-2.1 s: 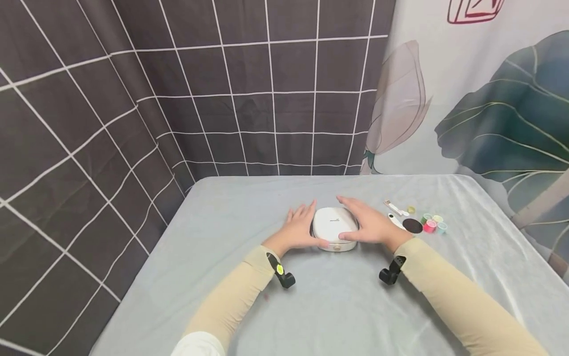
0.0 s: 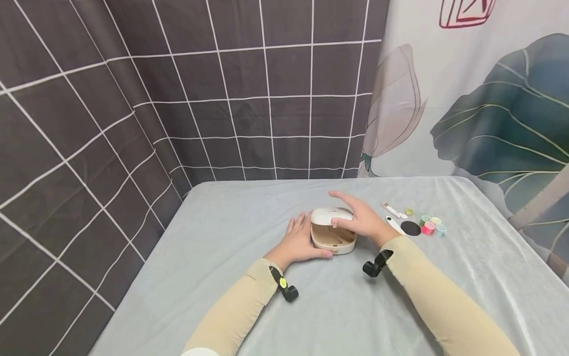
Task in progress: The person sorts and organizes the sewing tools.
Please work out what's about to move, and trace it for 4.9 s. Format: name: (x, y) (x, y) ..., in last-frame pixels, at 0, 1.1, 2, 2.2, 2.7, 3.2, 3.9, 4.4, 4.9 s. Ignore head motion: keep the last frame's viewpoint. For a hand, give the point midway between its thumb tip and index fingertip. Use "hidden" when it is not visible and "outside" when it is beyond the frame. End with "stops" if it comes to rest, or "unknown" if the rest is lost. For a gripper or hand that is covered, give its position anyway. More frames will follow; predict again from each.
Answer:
white hinged sewing box: (333, 232) (332, 224) (332, 219) (332, 219) stops
right hand: (334, 207) (338, 170) (344, 176) (346, 179) (356, 176) (353, 208) (343, 235) stops

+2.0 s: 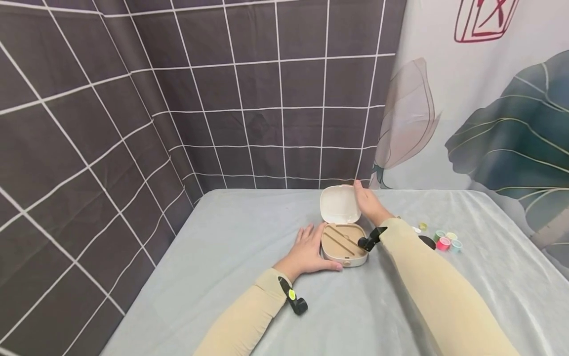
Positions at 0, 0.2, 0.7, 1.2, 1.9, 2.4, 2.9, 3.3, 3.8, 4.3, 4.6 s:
tan divided insert tray: (343, 241) (343, 241) (343, 241) (343, 241) (343, 241) (343, 241) (349, 243) (350, 244) (349, 244) (330, 239) (311, 237)
right hand: (356, 186) (358, 189) (367, 187) (364, 219) (354, 247) stops

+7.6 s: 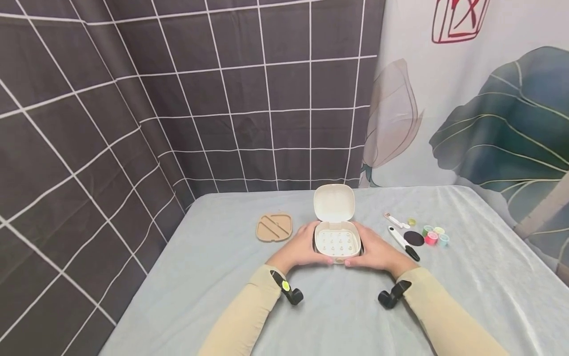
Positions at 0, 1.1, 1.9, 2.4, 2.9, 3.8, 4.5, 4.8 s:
green thread spool: (428, 230) (428, 230) (428, 230) (428, 228) (427, 229) (417, 217) (397, 210) (378, 213)
right hand: (347, 244) (386, 223) (426, 223) (430, 229) (429, 231) (421, 217) (401, 210) (381, 213)

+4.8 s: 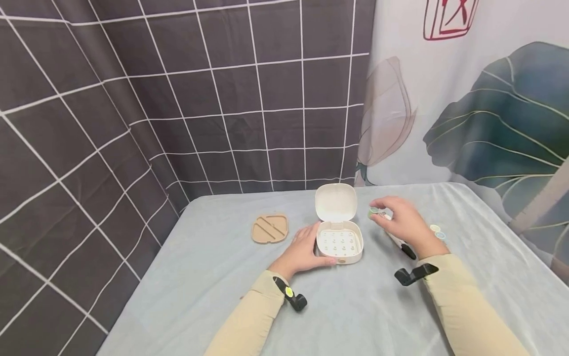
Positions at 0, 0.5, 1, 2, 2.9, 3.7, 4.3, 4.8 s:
green thread spool: (373, 213) (347, 217) (331, 225) (325, 231) stops
right hand: (376, 212) (349, 218) (332, 227) (327, 233) (334, 226) (413, 224) (427, 235) (430, 236)

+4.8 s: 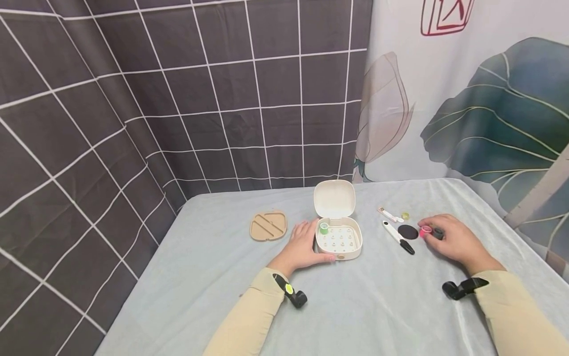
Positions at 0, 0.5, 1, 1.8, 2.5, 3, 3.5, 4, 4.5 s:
pink thread spool: (425, 231) (424, 230) (405, 222) (355, 214) (339, 223) (336, 226) stops
right hand: (427, 232) (427, 230) (406, 224) (358, 216) (342, 222) (338, 226) stops

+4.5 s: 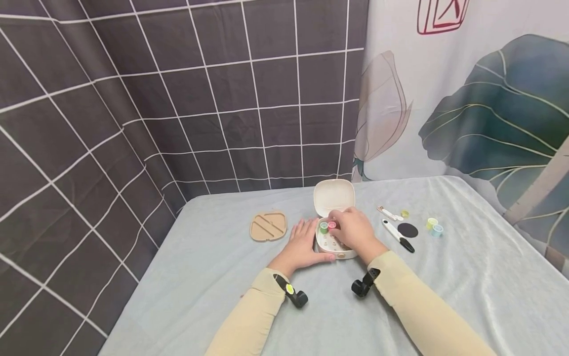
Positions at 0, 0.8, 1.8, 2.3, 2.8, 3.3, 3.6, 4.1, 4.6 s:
light blue thread spool: (437, 230) hidden (439, 230) (438, 230) (437, 220) (396, 204) (371, 205) (351, 214) (343, 225)
right hand: (335, 227) (423, 206) (440, 225) (443, 232) (442, 221) (402, 204) (376, 203) (355, 213) (347, 225)

